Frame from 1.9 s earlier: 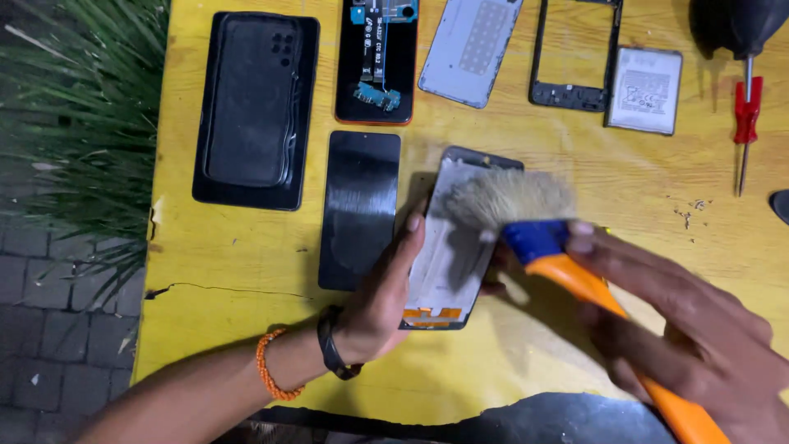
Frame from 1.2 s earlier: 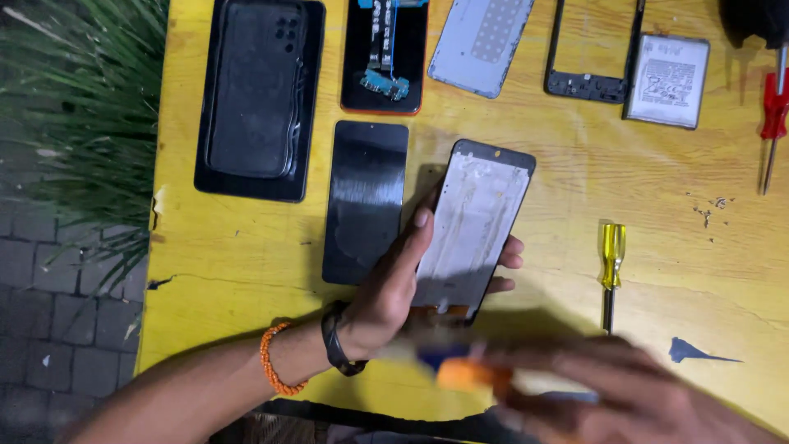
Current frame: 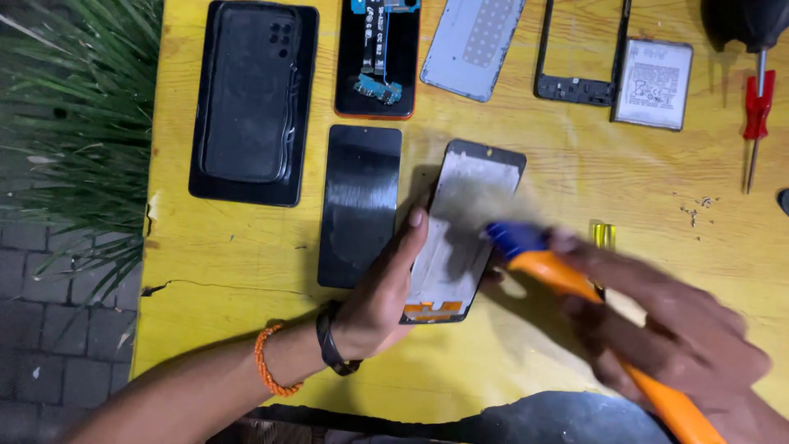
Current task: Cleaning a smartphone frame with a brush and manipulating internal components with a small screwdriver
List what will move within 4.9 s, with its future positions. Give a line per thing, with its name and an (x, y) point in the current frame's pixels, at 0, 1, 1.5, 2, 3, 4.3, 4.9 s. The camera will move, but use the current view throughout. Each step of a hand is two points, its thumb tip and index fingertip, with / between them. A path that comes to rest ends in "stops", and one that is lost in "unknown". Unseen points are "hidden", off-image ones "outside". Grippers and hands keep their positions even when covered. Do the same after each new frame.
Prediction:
silver phone frame with orange tape: (461, 234) (469, 244) (474, 240) (469, 235) (473, 237) (472, 246) (458, 255)
orange and blue paintbrush: (565, 281) (580, 282) (593, 268) (562, 294) (520, 322) (515, 346) (626, 245)
left hand: (415, 223)/(454, 194) (431, 230)/(482, 197) (433, 221)/(481, 190) (423, 218)/(455, 177) (427, 224)/(499, 215) (417, 251)/(481, 218) (422, 234)/(489, 217)
right hand: (591, 341)/(588, 315) (588, 327)/(592, 279) (620, 338)/(600, 309) (589, 342)/(585, 327) (547, 353)/(519, 344) (503, 385)/(518, 345) (619, 280)/(658, 219)

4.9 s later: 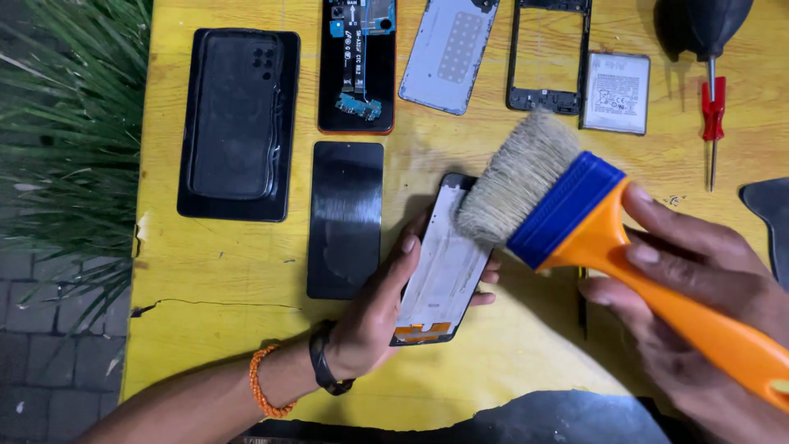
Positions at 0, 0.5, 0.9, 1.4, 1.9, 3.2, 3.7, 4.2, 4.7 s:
silver phone frame with orange tape: (446, 261) (454, 248) (453, 253) (452, 250) (446, 264) (452, 265) (455, 256) (445, 245) (445, 246)
orange and blue paintbrush: (604, 247) (507, 349) (568, 323) (510, 347) (573, 282) (589, 282) (492, 389) (497, 400) (529, 380)
left hand: (411, 242)/(475, 224) (409, 234)/(465, 216) (409, 245)/(437, 204) (415, 241)/(448, 196) (421, 245)/(462, 196) (423, 246)/(462, 189) (412, 234)/(483, 231) (406, 224)/(459, 206) (402, 227)/(432, 185)
right hand: (599, 280)/(632, 221) (495, 362)/(497, 361) (561, 368)/(546, 336) (498, 386)/(482, 333) (590, 335)/(579, 265) (597, 302)/(589, 233) outside/(492, 426) outside/(489, 443) outside/(512, 390)

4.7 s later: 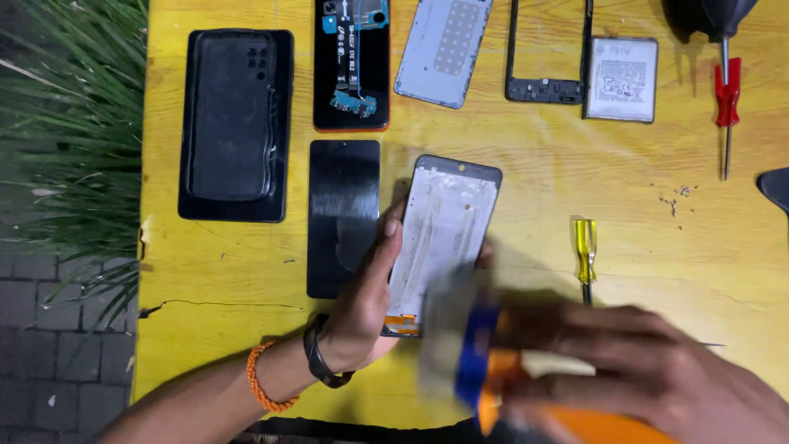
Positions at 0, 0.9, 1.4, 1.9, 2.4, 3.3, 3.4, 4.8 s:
silver phone frame with orange tape: (439, 244) (439, 247) (456, 268) (472, 287) (473, 269) stops
orange and blue paintbrush: (518, 382) (620, 255) (672, 247) outside outside outside stops
yellow-handled screwdriver: (586, 265) (586, 265) (586, 265) (586, 265) (586, 265) (643, 250) (625, 257) (740, 260)
left hand: (391, 228)/(424, 183) (395, 227)/(456, 207) (417, 249)/(443, 198) (469, 301)/(471, 222) (435, 377)/(499, 282) (465, 372)/(487, 268) (470, 366)/(490, 267) (466, 365)/(483, 266)
right hand: outside/(507, 390) (605, 297)/(583, 252) (707, 250)/(700, 245) outside outside (640, 278)/(664, 286) (623, 283)/(648, 287) outside

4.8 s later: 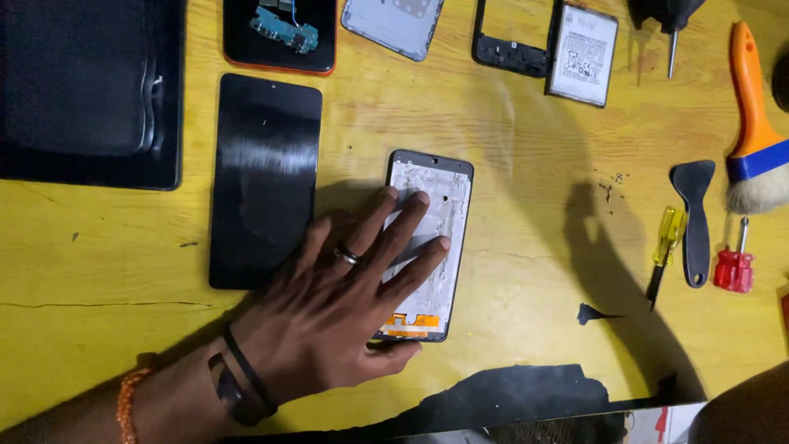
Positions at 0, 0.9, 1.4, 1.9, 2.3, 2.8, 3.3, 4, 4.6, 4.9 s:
long red-handled screwdriver: hidden (684, 212) (674, 224) (573, 252) (555, 224) (556, 228) stops
right hand: (729, 244)/(751, 235) (652, 292)/(671, 143) (658, 259)/(634, 171) (550, 232)/(560, 233) (541, 199)/(556, 219) (541, 202)/(556, 222) stops

